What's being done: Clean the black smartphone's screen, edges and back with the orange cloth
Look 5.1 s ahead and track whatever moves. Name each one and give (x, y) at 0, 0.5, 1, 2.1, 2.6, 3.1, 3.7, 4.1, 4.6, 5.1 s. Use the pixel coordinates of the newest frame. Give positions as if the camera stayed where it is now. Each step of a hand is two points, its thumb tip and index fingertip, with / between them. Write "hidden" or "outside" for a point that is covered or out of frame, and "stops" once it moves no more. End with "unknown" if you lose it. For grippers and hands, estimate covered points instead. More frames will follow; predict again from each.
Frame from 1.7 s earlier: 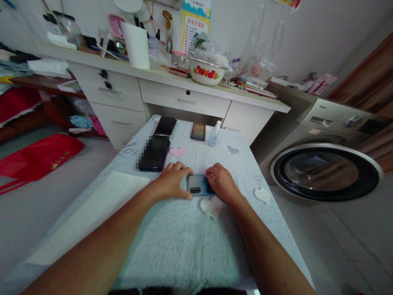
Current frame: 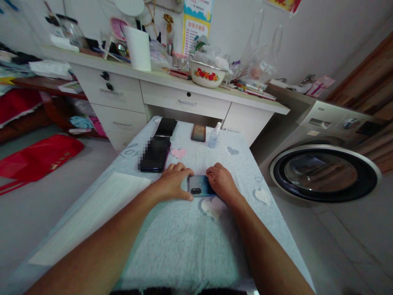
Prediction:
blue gradient smartphone: (207, 186) (209, 186) (203, 185) (219, 182) (220, 182) (222, 184) (220, 182) (221, 182) (200, 186) (223, 184)
left hand: (192, 200)/(194, 177) (191, 200)/(192, 176) (190, 200)/(189, 178) (191, 200)/(185, 176) stops
right hand: (210, 174)/(206, 176) (220, 173)/(217, 175) (204, 174)/(200, 176) (192, 184)/(186, 188) (192, 179)/(187, 182) (195, 175)/(190, 177) (194, 185)/(190, 189) (195, 184)/(190, 187) (200, 176)/(197, 177) (195, 176)/(192, 177)

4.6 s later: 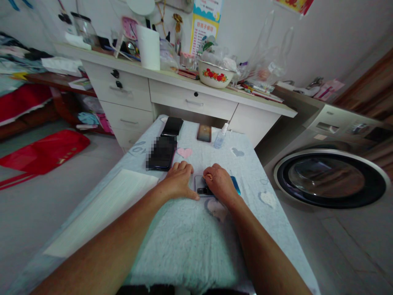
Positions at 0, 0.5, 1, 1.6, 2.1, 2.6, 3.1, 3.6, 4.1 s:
blue gradient smartphone: (206, 186) (230, 185) (210, 186) (214, 186) (211, 186) (208, 186) (230, 185) (211, 186) (210, 186)
right hand: (206, 176)/(203, 177) (202, 176)/(199, 177) (213, 174)/(210, 176) (223, 174)/(219, 176) (227, 175)/(223, 177) (213, 177)/(209, 178) (205, 180)/(202, 181) (215, 176)/(212, 177) (214, 174)/(210, 175)

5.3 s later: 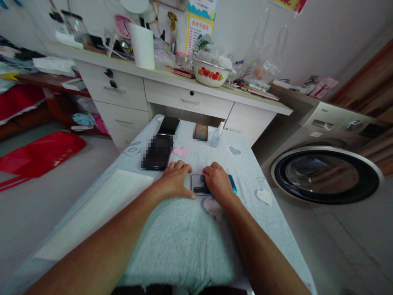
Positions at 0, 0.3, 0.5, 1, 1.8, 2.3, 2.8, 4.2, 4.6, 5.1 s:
blue gradient smartphone: (203, 184) (207, 184) (210, 184) (212, 184) (204, 184) (202, 185) (211, 185) (227, 182) (206, 184) (211, 184)
right hand: (206, 173)/(202, 174) (213, 172)/(209, 174) (217, 172)/(213, 174) (226, 172)/(223, 175) (209, 176)/(204, 177) (205, 176)/(201, 177) (218, 174)/(214, 175) (205, 181)/(201, 183) (212, 182)/(207, 184) (221, 181)/(216, 183)

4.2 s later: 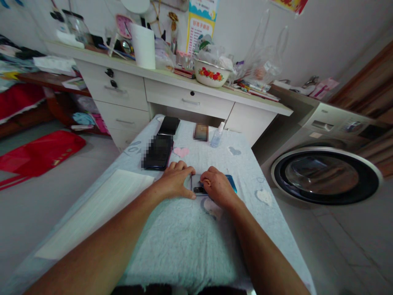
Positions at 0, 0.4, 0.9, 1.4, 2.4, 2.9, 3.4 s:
blue gradient smartphone: (227, 182) (206, 185) (211, 185) (204, 185) (225, 182) (209, 185) (202, 185)
right hand: (205, 181)/(201, 183) (212, 183)/(207, 185) (221, 181)/(216, 183) (210, 183)/(206, 186) (203, 185)/(199, 188) (216, 180)/(212, 182) (207, 182)/(203, 185)

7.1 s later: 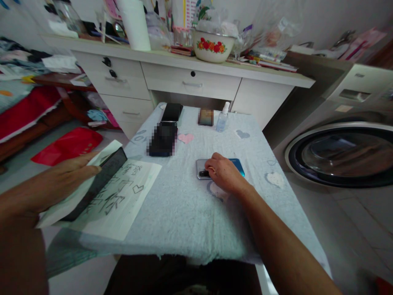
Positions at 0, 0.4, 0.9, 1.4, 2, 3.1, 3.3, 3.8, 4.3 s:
blue gradient smartphone: (206, 170) (206, 170) (206, 170) (206, 170) (206, 170) (226, 166) (225, 164) (217, 162) (222, 164)
folded white paper with writing inside: (101, 193) (103, 194) (129, 198) (129, 200) (113, 194) stops
slim black smartphone: (100, 182) (117, 165) hidden hidden hidden hidden hidden hidden hidden
left hand: (92, 166)/(99, 159) (114, 171)/(121, 157) (133, 179)/(136, 165) (145, 177)/(140, 170) (188, 181)/(186, 160) (201, 186)/(198, 158) (200, 190)/(199, 160) (202, 189)/(200, 159) (202, 181)/(201, 159)
right hand: (210, 168)/(208, 173) (210, 169)/(207, 173) (210, 168)/(206, 173) (211, 168)/(207, 172) (205, 168)/(201, 171) (200, 168)/(195, 172) (199, 173)/(194, 176) (213, 175)/(207, 180) (201, 174)/(198, 179)

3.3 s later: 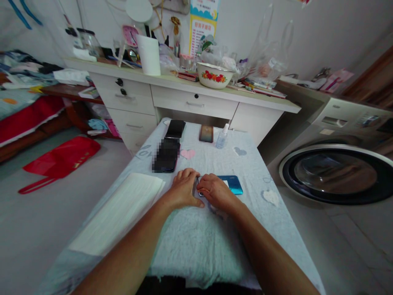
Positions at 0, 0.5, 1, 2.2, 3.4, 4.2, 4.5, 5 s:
blue gradient smartphone: (225, 183) (218, 180) (222, 182) (226, 183) (210, 186) (229, 182) (210, 183) (227, 182)
left hand: (201, 207)/(200, 177) (203, 206)/(202, 176) (203, 199)/(202, 176) (193, 194)/(202, 174) (200, 191)/(203, 177) (203, 199)/(204, 178) (201, 198)/(203, 177) (194, 195)/(200, 175)
right hand: (201, 190)/(197, 193) (214, 193)/(209, 198) (203, 192)/(200, 196) (200, 189)/(197, 192) (211, 178)/(210, 179) (207, 186)/(203, 190) (216, 188)/(211, 191) (206, 187)/(203, 190)

